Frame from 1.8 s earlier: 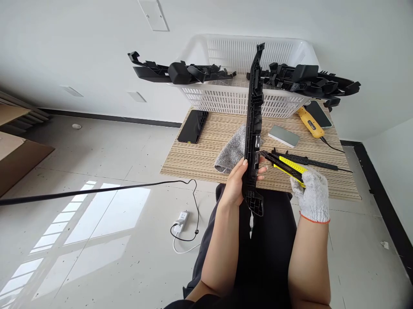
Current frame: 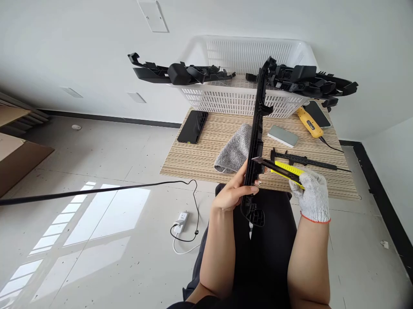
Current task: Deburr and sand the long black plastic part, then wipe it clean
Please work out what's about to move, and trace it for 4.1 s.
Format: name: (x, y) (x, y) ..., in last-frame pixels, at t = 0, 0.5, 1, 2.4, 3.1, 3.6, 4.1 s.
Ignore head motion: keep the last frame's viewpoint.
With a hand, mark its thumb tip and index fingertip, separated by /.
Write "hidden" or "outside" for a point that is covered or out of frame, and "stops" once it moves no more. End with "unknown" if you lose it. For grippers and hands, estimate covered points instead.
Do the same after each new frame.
long black plastic part: (257, 140) (253, 131) stops
left hand: (258, 188)/(259, 160) (248, 179)/(251, 150) (248, 178)/(252, 152) (249, 178)/(253, 151) (249, 178)/(253, 152) (249, 177)/(253, 154) (249, 175)/(251, 152)
right hand: (294, 174)/(290, 173) (290, 171)/(289, 169) (285, 172)/(284, 170) (286, 173)/(284, 167) (289, 171)/(288, 165) (286, 171)/(285, 167) (283, 173)/(282, 168)

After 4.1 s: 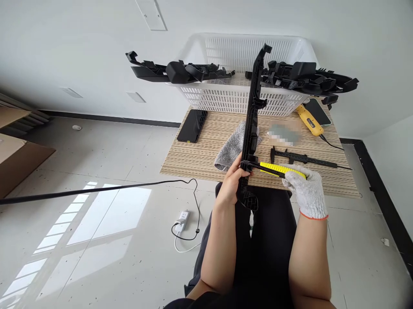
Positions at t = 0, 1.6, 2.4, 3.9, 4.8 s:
long black plastic part: (251, 129) (253, 151) (252, 142) stops
left hand: (249, 173)/(251, 150) (250, 174)/(255, 157) (242, 159)/(245, 146) stops

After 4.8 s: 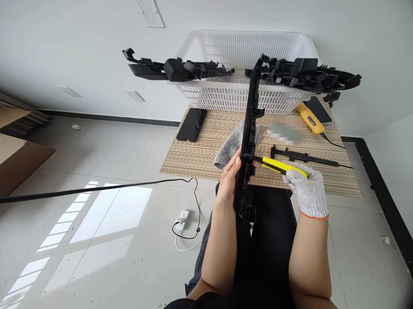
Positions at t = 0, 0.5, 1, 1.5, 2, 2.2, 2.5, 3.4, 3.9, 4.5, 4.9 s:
long black plastic part: (249, 140) (250, 140) (252, 141) (251, 141) (237, 153) (244, 161) (245, 167) (250, 163) stops
yellow and black utility knife: (277, 166) (282, 161) (277, 169) (282, 161) (286, 162) (286, 163) (287, 163) (285, 160) (281, 166) (282, 162) (280, 162)
left hand: (240, 157)/(244, 146) (242, 157)/(245, 146) (242, 157)/(246, 146) (249, 163)/(249, 148) (235, 152)/(249, 166) (241, 156)/(250, 161) (249, 166)/(249, 161) (257, 169)/(261, 161) (257, 168)/(261, 162) stops
right hand: (284, 170)/(282, 163) (285, 169)/(284, 163) (285, 170)/(284, 164) (289, 169)/(288, 163) (294, 168)/(295, 164) (295, 169)/(295, 165) (296, 168)/(296, 165) (289, 169)/(287, 164) stops

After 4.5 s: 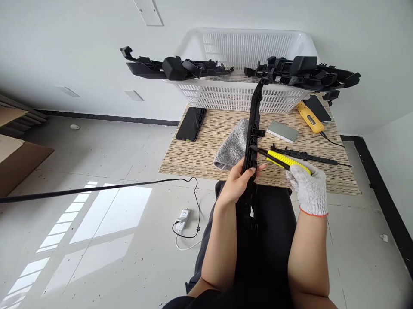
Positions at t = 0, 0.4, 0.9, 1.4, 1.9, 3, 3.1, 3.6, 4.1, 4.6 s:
left hand: (259, 165)/(260, 160) (258, 165)/(260, 159) (258, 165)/(260, 158) (258, 166)/(261, 157) (257, 166)/(256, 159) (258, 160)/(254, 153) (258, 160)/(255, 153) (256, 161)/(253, 153) (254, 161)/(250, 156) (253, 161)/(250, 157)
right hand: (286, 166)/(286, 162) (286, 165)/(285, 161) (287, 165)/(287, 161) (287, 165)/(286, 161) (287, 167)/(285, 161) (280, 168)/(281, 162) (278, 170)/(280, 163) stops

